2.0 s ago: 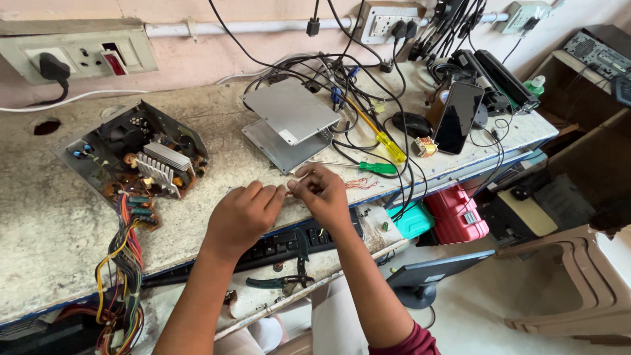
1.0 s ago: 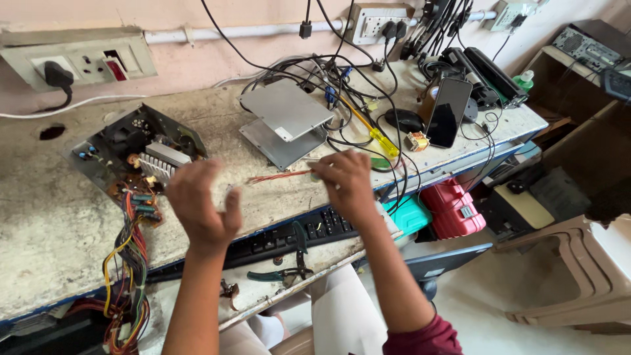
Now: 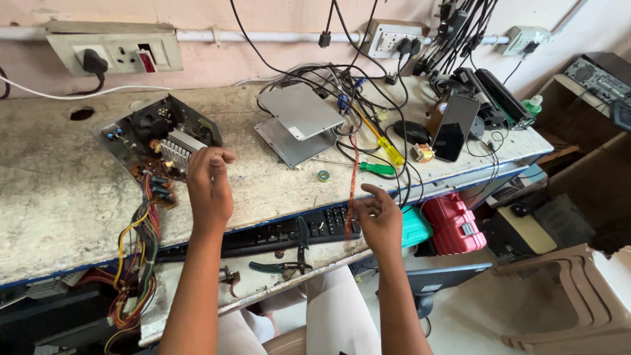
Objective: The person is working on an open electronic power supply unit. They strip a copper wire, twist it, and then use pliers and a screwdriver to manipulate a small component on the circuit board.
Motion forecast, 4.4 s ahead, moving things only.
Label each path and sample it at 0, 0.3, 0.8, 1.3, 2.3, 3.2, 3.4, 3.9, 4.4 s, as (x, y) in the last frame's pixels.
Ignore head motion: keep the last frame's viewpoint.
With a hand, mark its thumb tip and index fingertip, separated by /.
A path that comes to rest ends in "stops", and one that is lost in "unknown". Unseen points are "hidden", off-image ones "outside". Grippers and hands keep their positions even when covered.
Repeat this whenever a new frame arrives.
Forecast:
twisted copper wire strands: (353, 182) (352, 186) (310, 178) (274, 158) stops
small yellow-green ring core: (323, 176) (323, 176) (323, 176) (323, 176) (273, 179) (270, 173) (273, 173) (324, 134) (325, 131)
left hand: (219, 156)/(231, 161) (219, 156)/(232, 164) (183, 178)/(205, 158) (198, 180)/(219, 168) (270, 187)/(273, 166) (272, 185)/(267, 171) (273, 187)/(269, 171) (273, 176)/(261, 158) (273, 176)/(262, 160)
right hand: (352, 202)/(360, 185) (351, 203)/(363, 188) (357, 206)/(358, 194) (333, 182)/(331, 169) (282, 167)/(280, 157) (286, 180)/(290, 156) (277, 177)/(273, 166) (310, 132)/(312, 114) (308, 132)/(311, 110)

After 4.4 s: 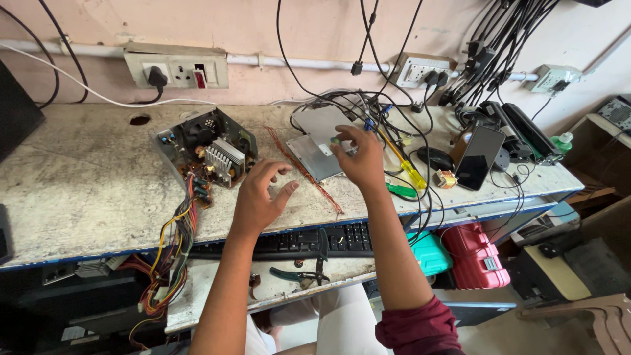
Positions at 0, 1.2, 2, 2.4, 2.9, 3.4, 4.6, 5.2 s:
small yellow-green ring core: (348, 147) (143, 201) (10, 214) stops
open power supply unit with coloured cables: (208, 152) (208, 152) (214, 157) (237, 193) (240, 188) (244, 184) (241, 208) (242, 216)
left hand: (298, 184)/(290, 169) (158, 206)/(148, 197) (194, 206)/(183, 191) (194, 232)/(179, 206) (271, 208)/(227, 179) (262, 212)/(236, 174) (267, 244)/(233, 249) (261, 260)/(244, 262)
right hand: (333, 147)/(337, 128) (283, 193)/(288, 181) (285, 192)/(289, 181) (280, 220)/(281, 174) (276, 220)/(273, 169) (287, 209)/(278, 174) (289, 224)/(289, 206) (290, 239)/(288, 187)

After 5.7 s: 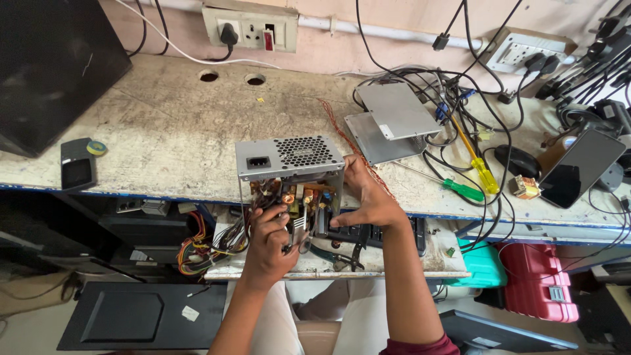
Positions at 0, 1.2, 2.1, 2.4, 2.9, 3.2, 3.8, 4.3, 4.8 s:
open power supply unit with coloured cables: (291, 193) (288, 190) (286, 187) (285, 181) (282, 183) (279, 187) (269, 192) stops
left hand: (303, 232)/(286, 237) (307, 232)/(285, 230) (301, 239)/(231, 203) (293, 228)/(236, 194) (285, 228)/(235, 197) (284, 231)/(231, 200) (282, 235)/(228, 206) (288, 239)/(232, 209) (287, 238)/(233, 209)
right hand: (333, 226)/(335, 162) (334, 221)/(339, 168) (331, 210)/(336, 171) (332, 204)/(339, 174) (332, 201)/(337, 165) (293, 200)/(317, 138) (273, 194)/(265, 147) (285, 172)/(269, 143) (275, 188)/(280, 175)

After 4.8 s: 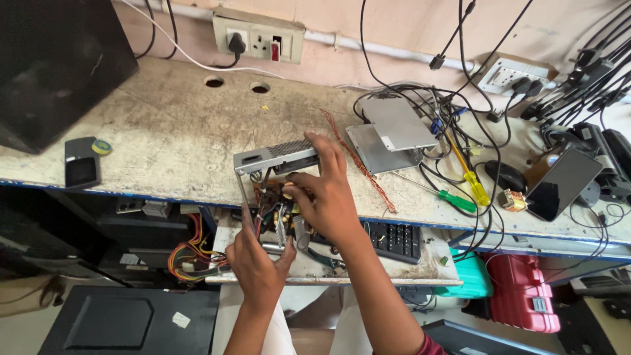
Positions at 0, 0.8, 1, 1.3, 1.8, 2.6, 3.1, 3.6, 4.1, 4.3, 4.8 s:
open power supply unit with coloured cables: (281, 195) (282, 200) (283, 198) (281, 197) (282, 196) (283, 194) (283, 194) (283, 193) (283, 191) (291, 190) (319, 164)
left hand: (293, 241)/(243, 210) (294, 245)/(244, 213) (294, 244)/(246, 213) (295, 244)/(246, 213) (295, 241)/(243, 211) (294, 241)/(244, 210) (294, 241)/(245, 211) (294, 242)/(244, 212) (294, 241)/(245, 212) (294, 237)/(252, 202) (296, 202)/(282, 142)
right hand: (286, 191)/(292, 179) (295, 185)/(298, 178) (295, 179)/(301, 180) (294, 183)/(299, 181) (286, 179)/(308, 179) (292, 178)/(297, 171) (285, 176)/(304, 183) (290, 182)/(306, 181) (295, 181)/(292, 173) (299, 175)/(309, 173) (332, 157)/(332, 150)

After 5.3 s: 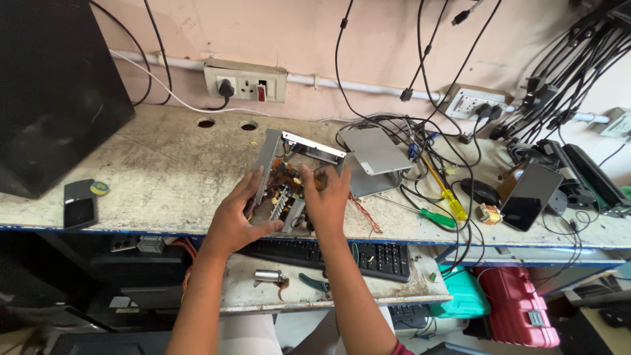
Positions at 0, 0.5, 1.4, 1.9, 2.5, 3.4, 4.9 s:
right hand: (304, 167)/(316, 177) (308, 174)/(306, 169) (304, 169)/(313, 184) (305, 174)/(305, 166) (304, 169)/(311, 174) (307, 175)/(311, 171) (311, 164)/(318, 171)

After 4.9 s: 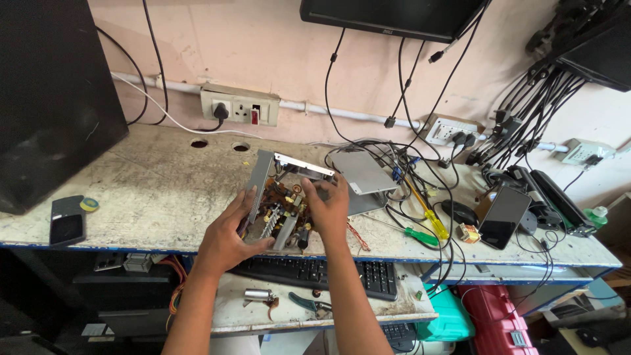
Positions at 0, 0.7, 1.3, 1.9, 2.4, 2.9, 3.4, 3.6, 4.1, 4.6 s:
right hand: (304, 182)/(311, 188) (292, 183)/(304, 195) (296, 195)/(298, 187) (301, 191)/(312, 185) (291, 186)/(306, 192) (300, 191)/(295, 184) (295, 187)/(314, 196) (291, 186)/(304, 194) (304, 198)/(294, 190) (291, 187)/(301, 192)

